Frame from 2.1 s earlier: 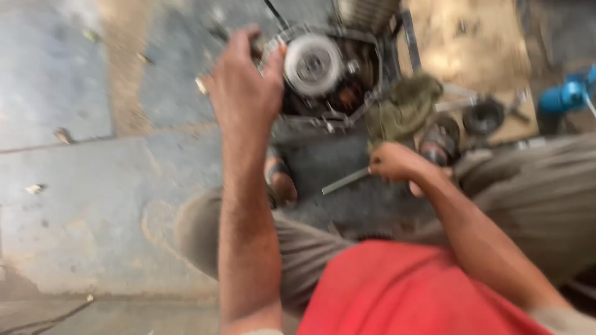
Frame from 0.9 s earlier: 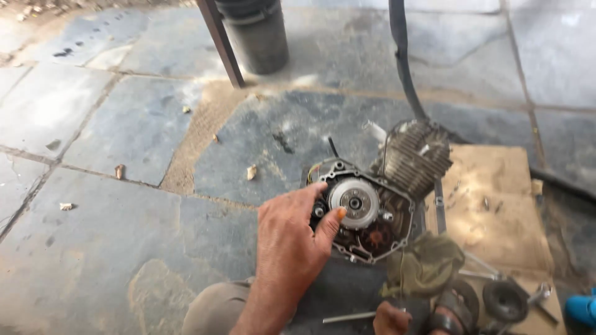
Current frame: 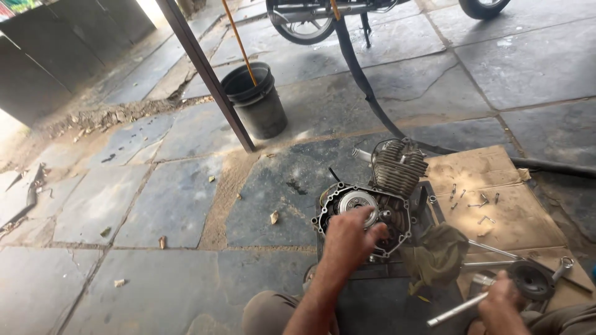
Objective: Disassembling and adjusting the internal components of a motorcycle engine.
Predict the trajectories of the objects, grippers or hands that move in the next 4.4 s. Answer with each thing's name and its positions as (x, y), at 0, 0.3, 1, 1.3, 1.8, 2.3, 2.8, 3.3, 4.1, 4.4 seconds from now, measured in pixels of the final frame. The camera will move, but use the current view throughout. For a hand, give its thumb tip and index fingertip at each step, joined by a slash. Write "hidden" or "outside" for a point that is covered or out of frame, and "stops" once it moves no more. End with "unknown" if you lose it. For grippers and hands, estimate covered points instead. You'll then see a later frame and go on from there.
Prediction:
steel sliding T-handle socket wrench: (470, 303) (471, 278) (398, 273) (402, 253) (371, 206) (358, 207) (355, 213) (348, 213) (358, 221) (357, 221)
left hand: (384, 225)/(372, 208) (419, 244)/(406, 219) (405, 236)/(403, 232) (386, 221)/(387, 218) (379, 234)/(374, 217) (301, 203)/(283, 192) (300, 204)/(283, 194) (307, 207)/(292, 199) (364, 255)/(340, 260) (376, 259)/(360, 259)
right hand: (502, 259)/(489, 263) (475, 220)/(459, 225) (404, 271)/(395, 272) (407, 282)/(401, 282) (385, 223)/(381, 209) (358, 217)/(352, 206) (354, 223)/(346, 218) (353, 218)/(344, 210) (364, 216)/(347, 201) (364, 217)/(345, 199)

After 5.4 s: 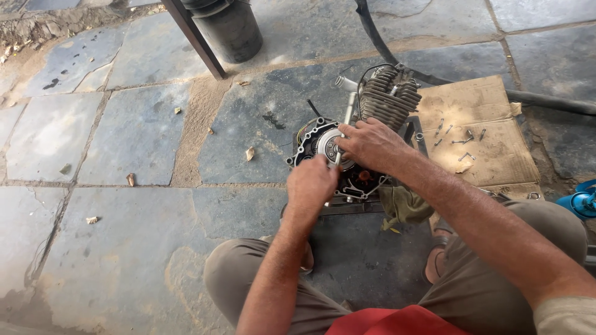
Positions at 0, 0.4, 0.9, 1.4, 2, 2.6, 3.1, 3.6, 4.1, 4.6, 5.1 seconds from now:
steel sliding T-handle socket wrench: (341, 147) (341, 147) (344, 148) (345, 150) (344, 141) (350, 142) (349, 140) (349, 139) (355, 142) (351, 148) (324, 141)
left hand: (339, 168)/(323, 171) (313, 155)/(300, 157) (357, 181)/(337, 178) (351, 184)/(339, 181) (348, 160)/(341, 161) (325, 150)/(330, 136) (344, 155)/(340, 135) (336, 152)/(341, 136) (338, 155)/(338, 146) (331, 154)/(338, 141) (330, 157)/(334, 135)
right hand: (346, 159)/(339, 142) (344, 156)/(348, 139) (357, 165)/(353, 137) (376, 147)/(366, 117) (363, 150)/(344, 134) (379, 145)/(377, 147) (353, 194)/(344, 177) (377, 134)/(355, 119) (382, 134)/(377, 130) (378, 151)/(379, 145) (330, 203)/(330, 193)

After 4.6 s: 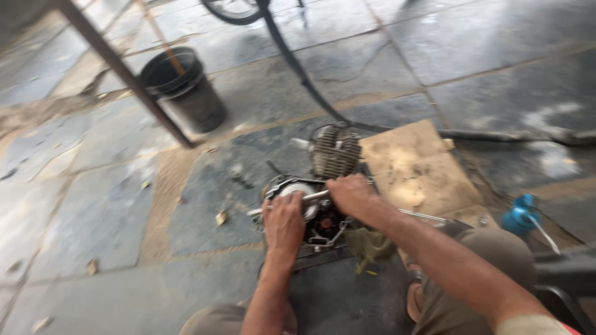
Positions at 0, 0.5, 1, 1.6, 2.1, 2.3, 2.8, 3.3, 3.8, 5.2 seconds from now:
steel sliding T-handle socket wrench: (312, 197) (288, 194) (297, 187) (297, 191) (275, 194) (281, 196) (298, 185) (311, 189) (306, 202) (309, 182)
left hand: (294, 205)/(299, 192) (295, 208)/(296, 187) (284, 218)/(289, 176) (283, 208)/(295, 182) (299, 212)/(300, 180) (298, 199)/(279, 169) (289, 200)/(296, 177) (296, 199)/(308, 186) (294, 181)/(292, 167) (304, 193)/(304, 177)
right hand: (337, 196)/(337, 191) (302, 253)/(301, 243) (320, 182)/(308, 162) (320, 185)/(315, 174) (309, 231)/(322, 230) (293, 258)/(304, 251) (322, 178)/(321, 163) (340, 185)/(342, 179) (327, 236)/(338, 232) (329, 182)/(322, 164)

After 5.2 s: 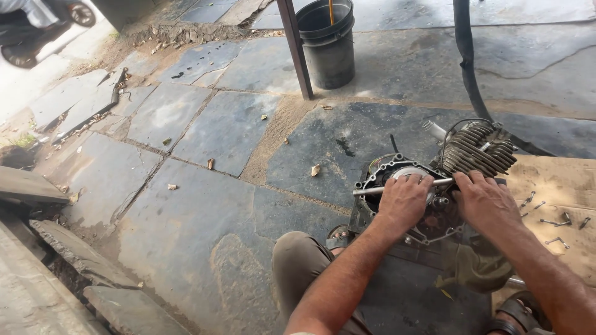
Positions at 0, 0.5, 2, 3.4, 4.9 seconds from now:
steel sliding T-handle socket wrench: (430, 183) (437, 184) (445, 192) (446, 194) (467, 179)
left hand: (421, 193)/(427, 176) (423, 193)/(423, 180) (423, 195)/(423, 192) (424, 192)/(421, 190) (436, 182)/(436, 171)
right hand: (456, 193)/(455, 171) (478, 183)/(476, 181) (453, 205)/(475, 211) (452, 205)/(476, 210) (487, 200)/(504, 173)

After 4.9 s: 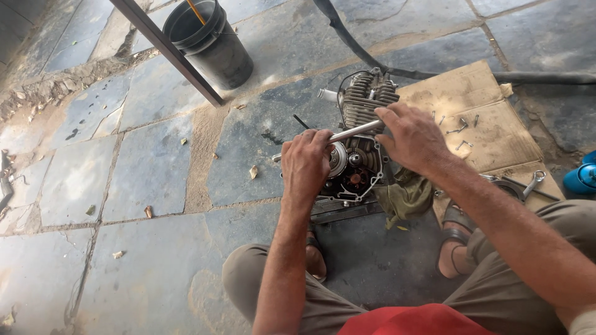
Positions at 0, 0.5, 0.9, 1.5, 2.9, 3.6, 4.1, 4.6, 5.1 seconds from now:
steel sliding T-handle socket wrench: (343, 135) (379, 234) (401, 265) (407, 250) (415, 240) (411, 246) stops
left hand: (333, 144)/(328, 135) (378, 245)/(381, 224) (363, 248)/(373, 214) (354, 251)/(356, 216) (356, 264)/(362, 221) (340, 235)/(335, 189) (343, 233)/(342, 189) (347, 232)/(349, 189) (333, 232)/(329, 191)
right hand: (377, 142)/(381, 114) (386, 254)/(389, 248) (414, 275)/(396, 271) (439, 264)/(440, 262) (449, 238)/(451, 233) (493, 161)/(493, 143) (538, 143)/(553, 131) unknown

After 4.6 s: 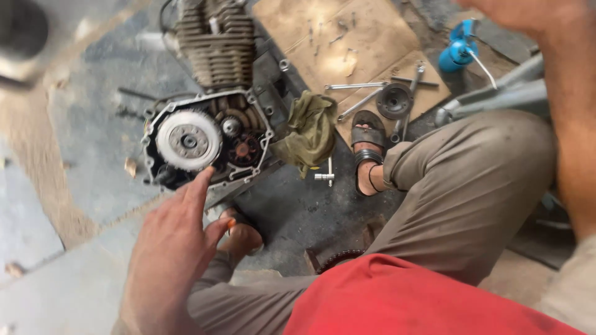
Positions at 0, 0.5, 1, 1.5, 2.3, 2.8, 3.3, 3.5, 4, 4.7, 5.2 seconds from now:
round silver clutch assembly: (189, 140) (189, 140) (189, 140) (189, 140) (195, 128) (189, 133) (189, 137) (182, 137) (184, 135) (180, 137) (164, 139)
left hand: (231, 221)/(209, 168) (218, 223)/(191, 177) (226, 219)/(202, 174) (178, 162)/(152, 139) (185, 128)/(169, 131) (184, 134)/(157, 131) (189, 137)/(160, 135) (213, 162)/(146, 112) (214, 165)/(150, 116) (181, 144)/(166, 132) (168, 146)/(141, 128)

